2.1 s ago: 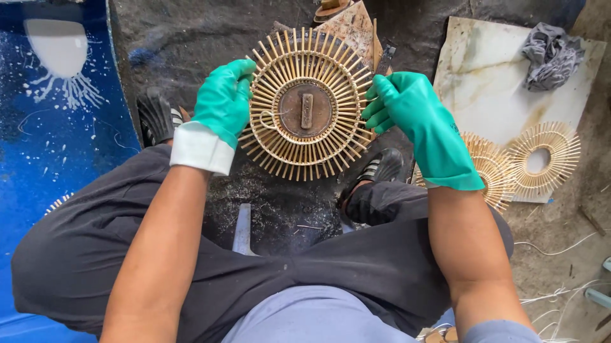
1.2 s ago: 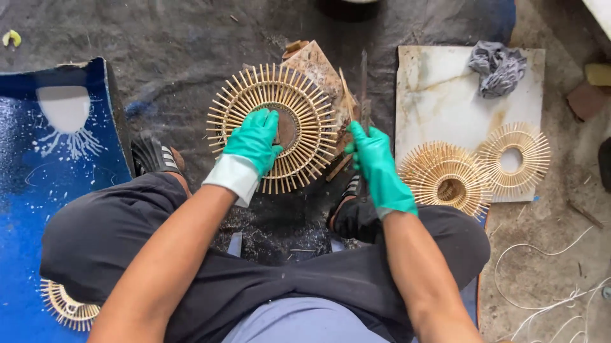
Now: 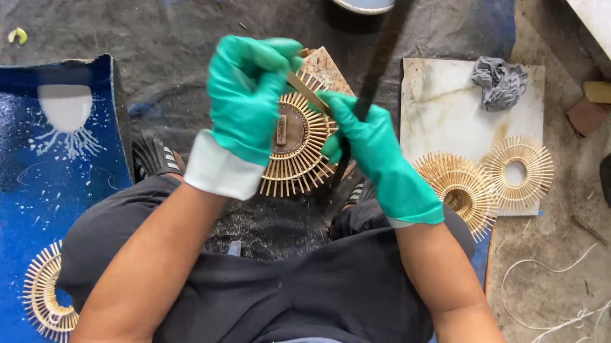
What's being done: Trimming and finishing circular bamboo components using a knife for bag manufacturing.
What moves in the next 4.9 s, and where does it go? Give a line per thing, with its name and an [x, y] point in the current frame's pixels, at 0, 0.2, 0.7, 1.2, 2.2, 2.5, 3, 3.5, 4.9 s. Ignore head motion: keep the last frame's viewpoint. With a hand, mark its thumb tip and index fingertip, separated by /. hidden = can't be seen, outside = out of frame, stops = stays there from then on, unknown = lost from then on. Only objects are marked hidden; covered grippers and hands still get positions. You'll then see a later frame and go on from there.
spoked bamboo ring: [278, 129] [278, 129] [278, 129] [266, 124] [267, 122] [267, 122] [270, 119] [269, 120] [274, 117]
long dark knife: [370, 88] [367, 89] [362, 90] [368, 98] [353, 105] [360, 105] [354, 105] [359, 105] [361, 100]
thin bamboo measuring stick: [315, 98] [317, 101] [325, 118] [368, 120] [361, 130] [353, 133] [361, 134] [366, 132] [371, 131]
round wooden turntable mold with handle: [283, 130] [283, 130] [283, 130] [270, 125] [272, 122] [274, 122] [275, 122] [274, 122] [279, 119]
left hand: [281, 66]/[271, 66] [288, 75]/[275, 70] [290, 103]/[284, 85] [279, 150]/[263, 115] [286, 145]/[273, 115] [283, 147]/[275, 117] [279, 151]/[265, 111] [277, 145]/[267, 109] [285, 146]/[270, 107]
right hand: [336, 106]/[324, 102] [336, 107]/[328, 117] [341, 116]/[340, 122] [355, 115]/[367, 121] [346, 126]/[359, 131] [352, 128]/[361, 135] [348, 130]/[363, 133] [353, 129]/[367, 135] [356, 129]/[372, 137]

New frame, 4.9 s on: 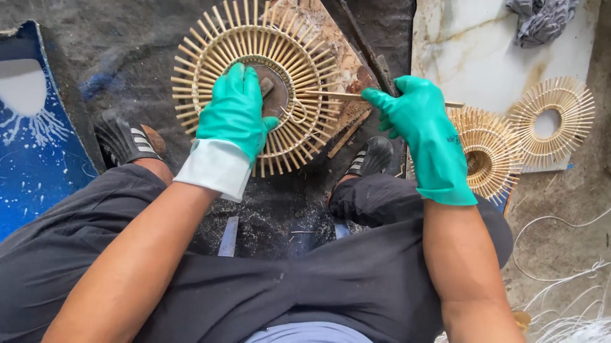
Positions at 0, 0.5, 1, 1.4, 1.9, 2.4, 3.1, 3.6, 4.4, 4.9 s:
spoked bamboo ring: [257, 89] [255, 90] [259, 93] [262, 95] [256, 95] stops
long dark knife: [368, 57] [361, 63] [351, 63] [367, 63] [360, 62] [315, 135] [386, 76] [372, 75] [381, 36] [367, 52]
thin bamboo measuring stick: [380, 98] [374, 102] [374, 101] [379, 98] [370, 77] [330, 120] [375, 101] [371, 100] [351, 76] [364, 91]
round wooden turntable mold with handle: [262, 91] [263, 93] [262, 97] [266, 99] [262, 100] [261, 104] [264, 105] [263, 104] stops
left hand: [275, 122]/[252, 73] [271, 125]/[258, 74] [277, 128]/[266, 78] [276, 131]/[263, 78] [266, 116]/[259, 73] [268, 121]/[264, 79] [269, 131]/[268, 82] [264, 130]/[272, 86] [263, 134]/[276, 97] [265, 135]/[261, 87]
right hand: [362, 95]/[381, 105] [355, 99]/[372, 106] [354, 97]/[373, 105] [358, 95]/[375, 103] [369, 81]/[369, 87] [343, 105]/[337, 97] [364, 95]/[380, 99] [356, 96]/[374, 101] [364, 67]/[368, 69] [350, 83]/[365, 85]

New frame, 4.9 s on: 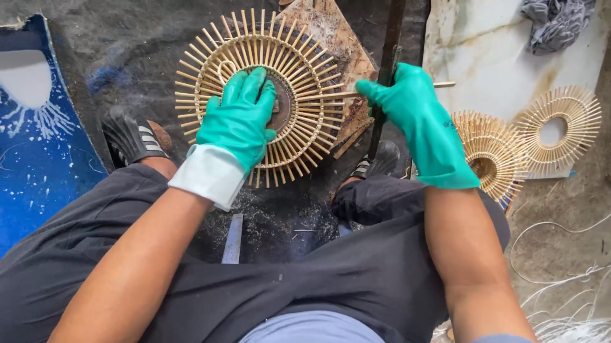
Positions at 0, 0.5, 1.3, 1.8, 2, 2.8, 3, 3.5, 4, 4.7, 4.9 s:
spoked bamboo ring: [261, 98] [271, 92] [275, 105] [279, 89] [270, 83] [270, 99] [271, 76] [271, 102] [265, 101] [260, 105] [256, 114]
long dark knife: [388, 67] [362, 76] [359, 87] [359, 87] [359, 87] [359, 87] [359, 87] [359, 87] [359, 87] [359, 87] [347, 86]
thin bamboo measuring stick: [375, 91] hidden hidden [368, 128] stops
round wooden turntable mold with handle: [266, 101] [274, 98] [276, 110] [271, 96] [271, 96] [271, 96] [271, 96] [271, 96] [271, 96] [267, 105] [263, 113]
left hand: [271, 136]/[268, 86] [271, 129]/[265, 83] [269, 124]/[212, 63] [218, 92]/[207, 69] [240, 95]/[225, 72] [269, 175]/[286, 145] [226, 156]/[255, 118] [177, 128]/[163, 104] [198, 125]/[191, 109] [275, 138]/[273, 78] [279, 142]/[278, 89]
right hand: [361, 83]/[377, 85] [359, 85]/[376, 90] [286, 46]/[307, 52] outside/[348, 31] [289, 49]/[314, 61] outside/[388, 19] outside/[437, 17] [361, 87]/[355, 91] [323, 90]/[335, 95] [350, 93]/[359, 110] [344, 114]/[353, 113]

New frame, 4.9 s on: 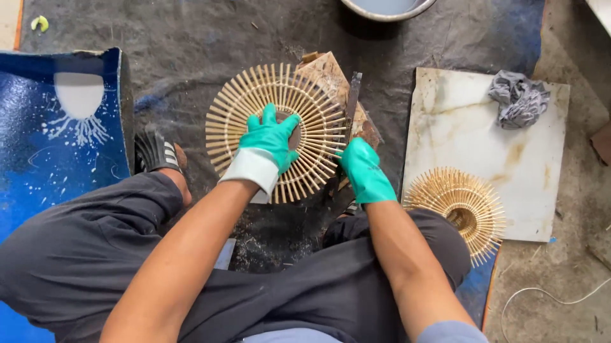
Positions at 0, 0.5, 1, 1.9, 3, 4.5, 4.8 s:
spoked bamboo ring: [276, 132] [280, 127] [288, 121] [295, 117] [293, 120] stops
long dark knife: [349, 124] [381, 152] [359, 263] [355, 246] stops
round wooden turntable mold with handle: [281, 133] [285, 127] [295, 120] [302, 119] stops
left hand: [290, 158]/[296, 116] [296, 154]/[289, 105] [309, 146]/[294, 94] [301, 148]/[311, 112] [305, 140]/[312, 113] [310, 136]/[312, 113] [305, 141]/[310, 115]
right hand: [346, 152]/[353, 152] [366, 154]/[364, 152] [375, 224]/[359, 213] [367, 207]/[351, 208] [368, 207]/[350, 208] [372, 204]/[354, 205] [373, 209]/[356, 208]

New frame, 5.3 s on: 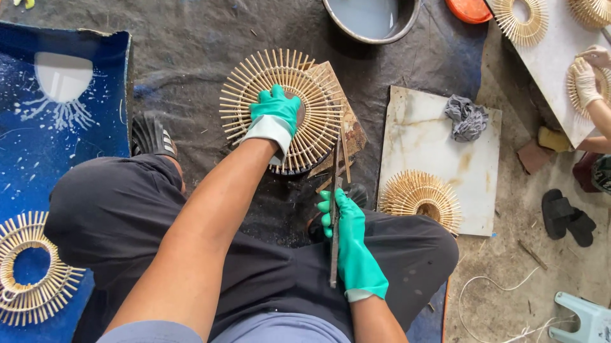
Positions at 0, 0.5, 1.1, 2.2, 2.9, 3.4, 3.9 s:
long dark knife: [335, 208] [338, 204] [342, 201] [347, 198] [348, 201] stops
left hand: [292, 127]/[295, 106] [289, 127]/[290, 103] [298, 121]/[297, 110] [300, 121]/[301, 106] [302, 125]/[309, 106] [302, 128]/[304, 106] [303, 123]/[303, 101]
right hand: [343, 193]/[326, 196] [344, 187]/[328, 191] [349, 183]/[334, 187] [353, 183]/[339, 187] [352, 183]/[337, 188] [356, 182]/[342, 187] [357, 182]/[342, 186]

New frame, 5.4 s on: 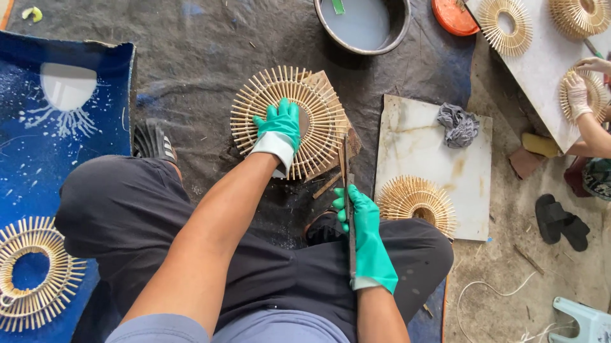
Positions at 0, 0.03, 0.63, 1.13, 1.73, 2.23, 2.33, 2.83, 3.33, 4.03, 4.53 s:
left hand: [296, 137]/[297, 109] [295, 136]/[296, 107] [294, 139]/[298, 114] [287, 145]/[299, 120] [291, 141]/[299, 123] [287, 135]/[294, 115] [290, 133]/[293, 113] [289, 138]/[289, 114] [285, 136]/[290, 119] [284, 143]/[293, 120] [295, 140]/[290, 115]

